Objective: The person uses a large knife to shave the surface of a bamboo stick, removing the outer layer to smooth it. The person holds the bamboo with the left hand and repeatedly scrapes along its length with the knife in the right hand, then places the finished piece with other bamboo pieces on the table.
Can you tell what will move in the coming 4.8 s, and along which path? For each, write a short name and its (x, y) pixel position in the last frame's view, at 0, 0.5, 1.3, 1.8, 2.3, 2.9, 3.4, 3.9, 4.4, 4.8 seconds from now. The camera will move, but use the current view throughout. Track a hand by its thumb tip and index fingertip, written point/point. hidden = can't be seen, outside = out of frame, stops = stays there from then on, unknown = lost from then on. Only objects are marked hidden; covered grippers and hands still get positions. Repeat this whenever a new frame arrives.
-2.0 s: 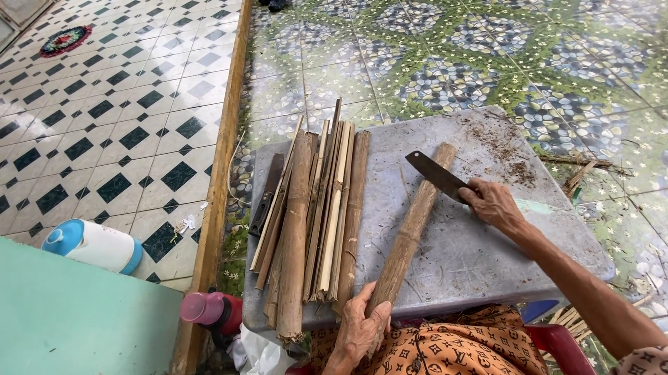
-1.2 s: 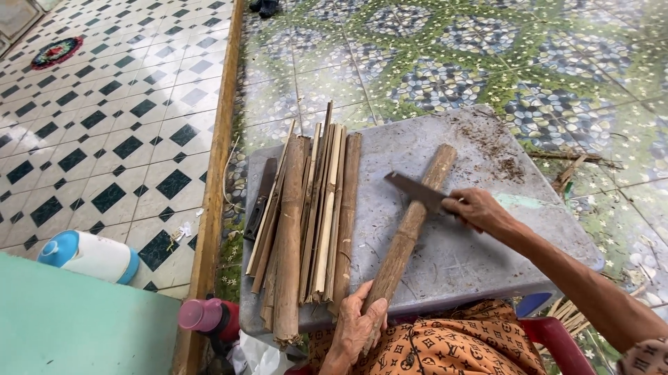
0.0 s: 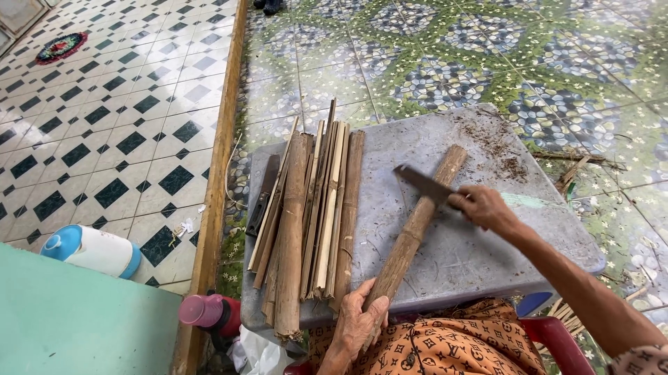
large knife with wooden handle: (445, 195) (454, 195) (441, 236) (469, 164) (444, 205) (424, 242) (459, 190) (439, 222) (435, 231) (466, 176)
left hand: (387, 295)/(390, 278) (396, 303)/(383, 276) (396, 305)/(383, 278) (395, 305)/(380, 277) (396, 303)/(383, 277) (396, 303)/(382, 276) (400, 320)/(390, 274) (401, 314)/(388, 277) stops
right hand: (454, 200)/(453, 202) (467, 202)/(464, 203) (457, 240)/(456, 246) (477, 169)/(477, 174) (457, 209)/(455, 212) (439, 248)/(436, 254) (470, 193)/(469, 196) (450, 226)/(450, 231) (447, 235)/(444, 240) (475, 181)/(474, 180)

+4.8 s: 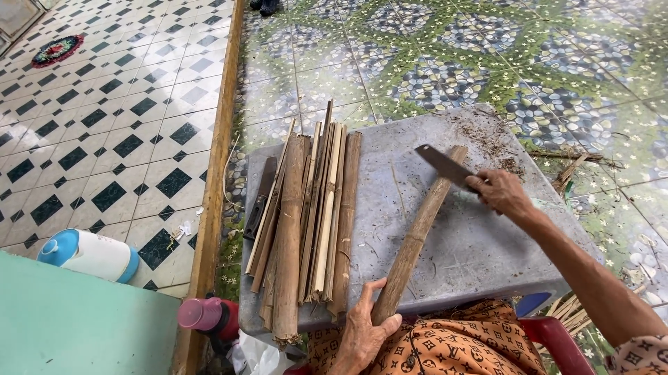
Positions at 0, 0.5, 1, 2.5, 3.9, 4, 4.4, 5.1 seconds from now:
large knife with wooden handle: (462, 177) (440, 204) (465, 179) (456, 209) (472, 168) (448, 199) (458, 188) (453, 209)
right hand: (472, 182)/(471, 181) (454, 209)/(451, 212) (473, 184)/(474, 187) (463, 213)/(470, 224) (483, 174)/(482, 176) (463, 203)/(461, 209) (473, 197)/(469, 198) (461, 214)/(467, 224)

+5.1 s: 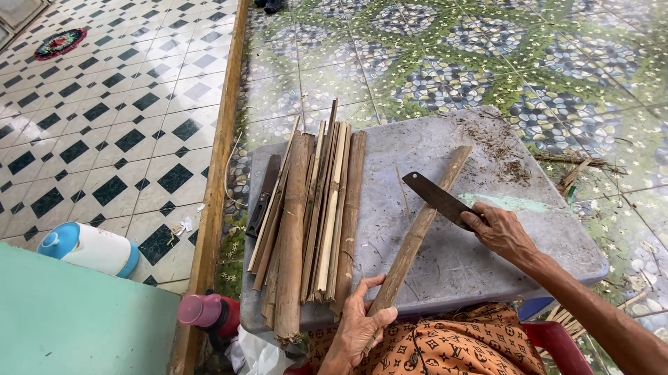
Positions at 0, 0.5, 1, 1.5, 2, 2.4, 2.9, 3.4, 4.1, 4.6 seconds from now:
large knife with wooden handle: (457, 211) (455, 199) (457, 192) (449, 211) (450, 208) (449, 221) (448, 208) (422, 256) (429, 241) (440, 231)
right hand: (465, 216)/(471, 226) (468, 206)/(468, 213) (469, 197)/(468, 200) (461, 220)/(459, 227) (461, 214)/(459, 215) (457, 227)/(461, 235) (458, 213)/(462, 221) (438, 261)/(436, 266) (444, 246)/(439, 251) (452, 237)/(454, 245)

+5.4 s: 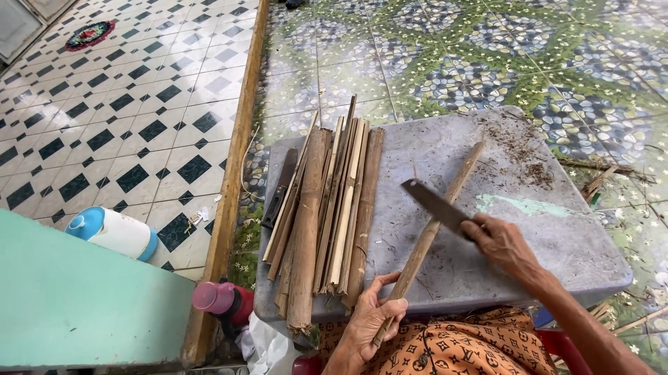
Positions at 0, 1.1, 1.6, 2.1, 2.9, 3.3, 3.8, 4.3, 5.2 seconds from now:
large knife with wooden handle: (457, 221) (453, 239) (466, 204) (495, 170) (481, 185) (509, 157) (464, 216) (471, 204) (504, 158)
split bamboo piece: (427, 235) (427, 238) (427, 234) (429, 234) (433, 233) (433, 231) (442, 231) stops
right hand: (470, 228)/(469, 235) (471, 258)/(459, 232) (477, 220)/(467, 199) (506, 184)/(502, 170) (493, 200)/(487, 182) (514, 168)/(511, 157) (478, 232)/(470, 212) (487, 220)/(478, 203) (513, 172)/(511, 159)

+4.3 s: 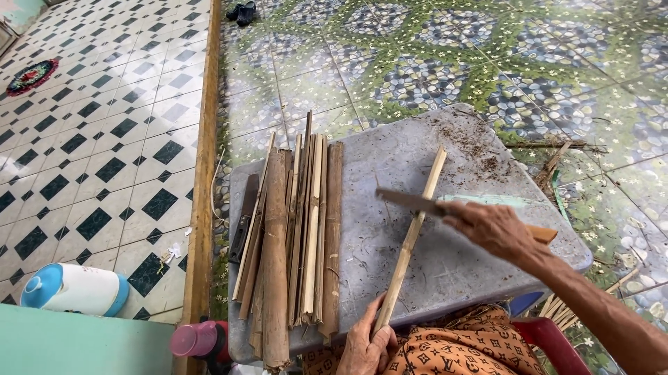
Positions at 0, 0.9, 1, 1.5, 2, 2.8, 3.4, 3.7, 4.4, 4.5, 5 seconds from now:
large knife with wooden handle: (435, 208) (460, 158) (448, 175) (449, 196) (458, 180) (480, 201) (477, 212) stops
split bamboo piece: (409, 242) (412, 242) (410, 241) (409, 244) (407, 247) (395, 248) (421, 209) (453, 190) (451, 190) (449, 193) (455, 201)
left hand: (391, 320)/(385, 289) (389, 319)/(386, 289) (388, 319)/(385, 291) (388, 322)/(386, 291) (387, 321)/(386, 291) (375, 317)/(384, 298) (372, 307)/(382, 269) (368, 282)/(384, 246) (322, 256)/(322, 247) (324, 257)/(322, 250) (317, 256)/(323, 255)
right hand: (452, 222)/(442, 205) (471, 170)/(468, 157) (461, 187)/(455, 174) (468, 212)/(461, 194) (471, 198)/(470, 180) (487, 221)/(491, 197) (471, 182)/(457, 159) (482, 157)/(476, 157) (507, 156)/(494, 161) (506, 155)/(498, 160) (521, 157)/(511, 155)

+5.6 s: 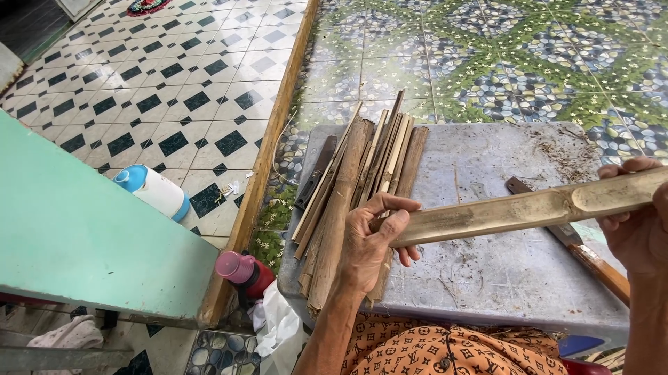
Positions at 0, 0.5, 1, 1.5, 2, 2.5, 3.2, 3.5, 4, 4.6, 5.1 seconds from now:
split bamboo piece: (558, 205) (559, 207) (480, 190) (433, 221) (426, 208) (421, 204) stops
left hand: (409, 216)/(415, 210) (458, 269)/(451, 227) (463, 260)/(465, 268) (438, 274)/(424, 248) (421, 282)/(409, 241) (390, 233)/(387, 212) (377, 229)/(365, 218) (352, 219)/(345, 210) (347, 212)/(339, 189) (351, 215)/(340, 189) (349, 220)/(345, 200)
right hand: (658, 184)/(629, 169) (643, 178)/(612, 166) (481, 216)/(471, 209) (436, 233)/(427, 226) (433, 227)/(438, 196) (433, 214)/(432, 197) stops

